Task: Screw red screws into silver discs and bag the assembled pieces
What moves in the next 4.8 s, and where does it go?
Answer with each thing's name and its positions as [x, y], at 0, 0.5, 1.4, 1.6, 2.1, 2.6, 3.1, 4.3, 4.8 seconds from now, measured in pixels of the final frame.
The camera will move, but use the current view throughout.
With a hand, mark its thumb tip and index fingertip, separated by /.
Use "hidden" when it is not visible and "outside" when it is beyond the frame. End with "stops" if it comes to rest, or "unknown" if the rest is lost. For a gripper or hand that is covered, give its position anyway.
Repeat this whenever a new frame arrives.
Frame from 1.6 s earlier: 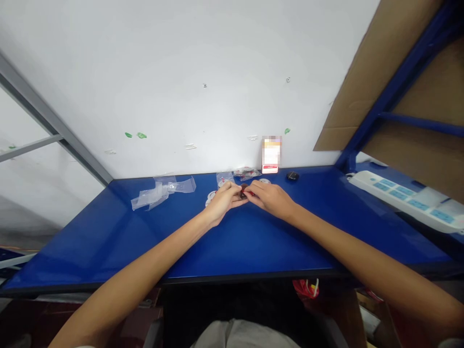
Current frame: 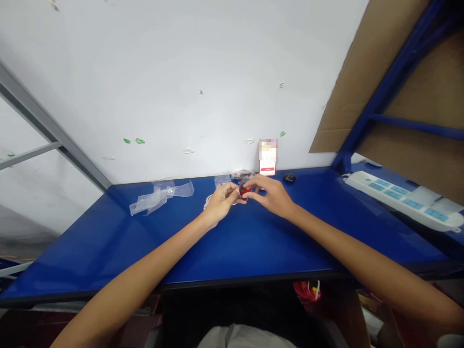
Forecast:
silver disc: [242, 191] [239, 190] [220, 191] hidden hidden hidden hidden hidden hidden
silver disc: hidden hidden hidden hidden hidden [269, 183] [266, 183] [241, 187] [241, 189]
red screw: hidden hidden [265, 204] [262, 202] [244, 191] [241, 180] [242, 191] [237, 188] [240, 190]
left hand: [245, 188]/[242, 193] [243, 190]/[243, 184] [223, 185]/[223, 189] [230, 188]/[231, 193] [246, 192]/[247, 190] [239, 185]/[244, 180] [245, 192]/[243, 191] [239, 188]/[239, 188] [244, 191]/[239, 190]
right hand: [244, 196]/[244, 188] [246, 199]/[242, 184] [268, 205]/[266, 206] [266, 202]/[264, 203] [247, 193]/[253, 188] [261, 184]/[264, 182] [269, 180]/[270, 180] [244, 190]/[242, 186] [244, 194]/[242, 188]

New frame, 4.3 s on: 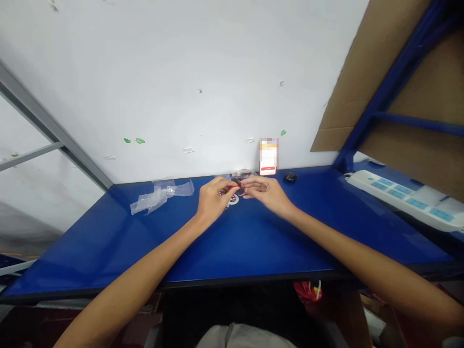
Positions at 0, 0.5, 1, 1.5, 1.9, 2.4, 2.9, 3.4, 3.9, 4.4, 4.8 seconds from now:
silver disc: [241, 187] [241, 189] [242, 188] [242, 186] [234, 194] [220, 193] [220, 187] hidden hidden hidden hidden
red screw: [273, 203] [273, 203] [273, 203] [273, 203] [273, 203] [273, 203] [268, 199] [241, 189] [234, 183] [234, 181] [240, 190]
left hand: [238, 187]/[239, 188] [243, 191]/[238, 190] [244, 191]/[241, 189] [242, 187]/[240, 184] [243, 196]/[245, 195] [227, 191]/[228, 192] [230, 187]/[230, 187] [244, 191]/[242, 187] [234, 178]/[234, 178] [236, 181]/[236, 180] [242, 190]/[242, 189]
right hand: [244, 190]/[241, 185] [243, 194]/[241, 188] [244, 191]/[242, 187] [248, 191]/[244, 190] [247, 194]/[243, 194] [263, 189]/[262, 190] [269, 203]/[270, 203] [242, 194]/[245, 191] [251, 181]/[251, 180] [265, 187]/[268, 186] [252, 185]/[255, 185]

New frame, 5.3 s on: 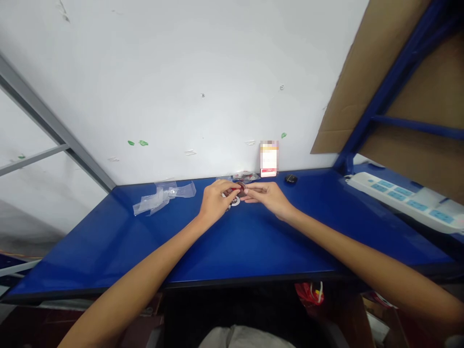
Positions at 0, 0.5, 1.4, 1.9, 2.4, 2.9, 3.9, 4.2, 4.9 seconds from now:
silver disc: [241, 189] [240, 188] [242, 193] [238, 198] [239, 208] [240, 212] [250, 201] stops
left hand: [238, 190]/[242, 189] [239, 190]/[240, 190] [244, 193]/[241, 192] [249, 202]/[248, 200] [236, 191]/[237, 191] [229, 195]/[231, 198] [216, 182]/[220, 182] [224, 187]/[225, 183] [224, 178]/[225, 182]
right hand: [244, 191]/[240, 188] [243, 193]/[239, 187] [246, 194]/[244, 194] [248, 199]/[247, 199] [248, 201]/[244, 200] [242, 215]/[238, 209] [252, 199]/[247, 201] [251, 202]/[244, 201] [250, 202]/[246, 203]

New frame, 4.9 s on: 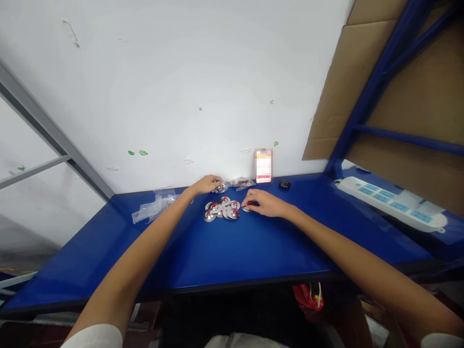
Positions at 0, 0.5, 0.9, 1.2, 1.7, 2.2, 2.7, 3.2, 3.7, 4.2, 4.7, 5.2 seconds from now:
clear zip bag: [183, 198] [183, 198] [183, 198] [183, 198] [183, 198] [183, 198] [183, 198] [186, 197] [200, 191] [204, 192] [207, 193] [211, 197]
left hand: [221, 184]/[223, 188] [217, 182]/[221, 181] [203, 184]/[207, 185] [201, 184]/[206, 185] [204, 187]/[209, 188] [203, 186]/[207, 188] [169, 188]/[172, 188] [186, 203]/[192, 199] [204, 191]/[201, 192] [207, 190]/[209, 187] [211, 192]/[212, 191] [211, 202]/[211, 200]
right hand: [247, 207]/[242, 209] [260, 173]/[258, 169] [266, 150]/[274, 150] [269, 152]/[274, 150] [268, 156]/[274, 151] [269, 158]/[274, 150] [262, 183]/[259, 176] [254, 207]/[251, 201] [250, 205]/[250, 207] [250, 204]/[251, 206] [251, 211]/[247, 207] [251, 198]/[250, 200]

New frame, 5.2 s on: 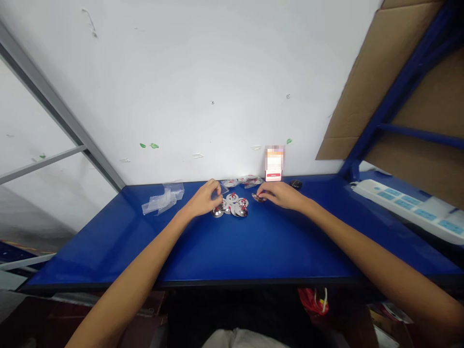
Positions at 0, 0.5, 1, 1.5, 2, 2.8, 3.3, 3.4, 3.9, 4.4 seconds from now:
silver disc: [258, 197] [256, 188] [249, 192] [247, 196] [247, 200] [244, 206] [247, 210] [245, 213] [224, 225] [227, 216]
clear zip bag: [220, 192] [228, 195] [232, 201] [236, 204] [237, 207] [238, 208] [240, 215] [241, 215] [235, 219] [235, 216]
left hand: [219, 197]/[219, 195] [226, 193]/[226, 189] [235, 197]/[231, 187] [239, 200]/[237, 188] [243, 198]/[243, 192] [240, 192]/[238, 196] [247, 210]/[251, 208] [247, 211]/[251, 210] [239, 215]/[241, 220] [236, 215]/[242, 205]
right hand: [260, 196]/[258, 198] [258, 183]/[253, 187] [249, 191]/[252, 191] [248, 196]/[253, 198] [246, 197]/[249, 195] [248, 196]/[244, 188] [251, 201]/[249, 187] [249, 202]/[248, 189] [249, 205]/[245, 197] [247, 209]/[245, 209]

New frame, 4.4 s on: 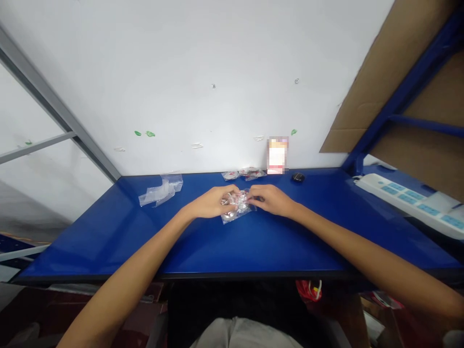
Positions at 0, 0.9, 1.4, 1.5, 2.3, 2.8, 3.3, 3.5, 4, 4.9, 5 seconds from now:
silver disc: hidden [250, 192] [246, 191] [249, 194] [255, 193] [256, 199] [261, 205] [257, 197] [254, 205] [247, 210] [244, 210]
clear zip bag: [236, 209] [244, 209] [244, 209] [244, 209] [248, 209] [247, 210] [248, 211] [249, 209] [246, 211] [239, 211] [238, 212]
left hand: [237, 208]/[243, 198] [242, 195]/[247, 194] [243, 195]/[243, 194] [245, 197]/[244, 193] [246, 209]/[247, 201] [244, 204]/[250, 201] [245, 205]/[252, 209] [249, 205]/[250, 207] [246, 203]/[253, 205] [225, 221]/[222, 212] [224, 223]/[221, 216]
right hand: [249, 201]/[246, 202] [249, 190]/[248, 190] [251, 195]/[243, 191] [253, 193]/[245, 194] [257, 187]/[253, 188] [256, 204]/[256, 200] [255, 207]/[257, 203] [255, 203]/[257, 202] [251, 204]/[250, 199] [245, 205]/[252, 199] [244, 204]/[251, 200]

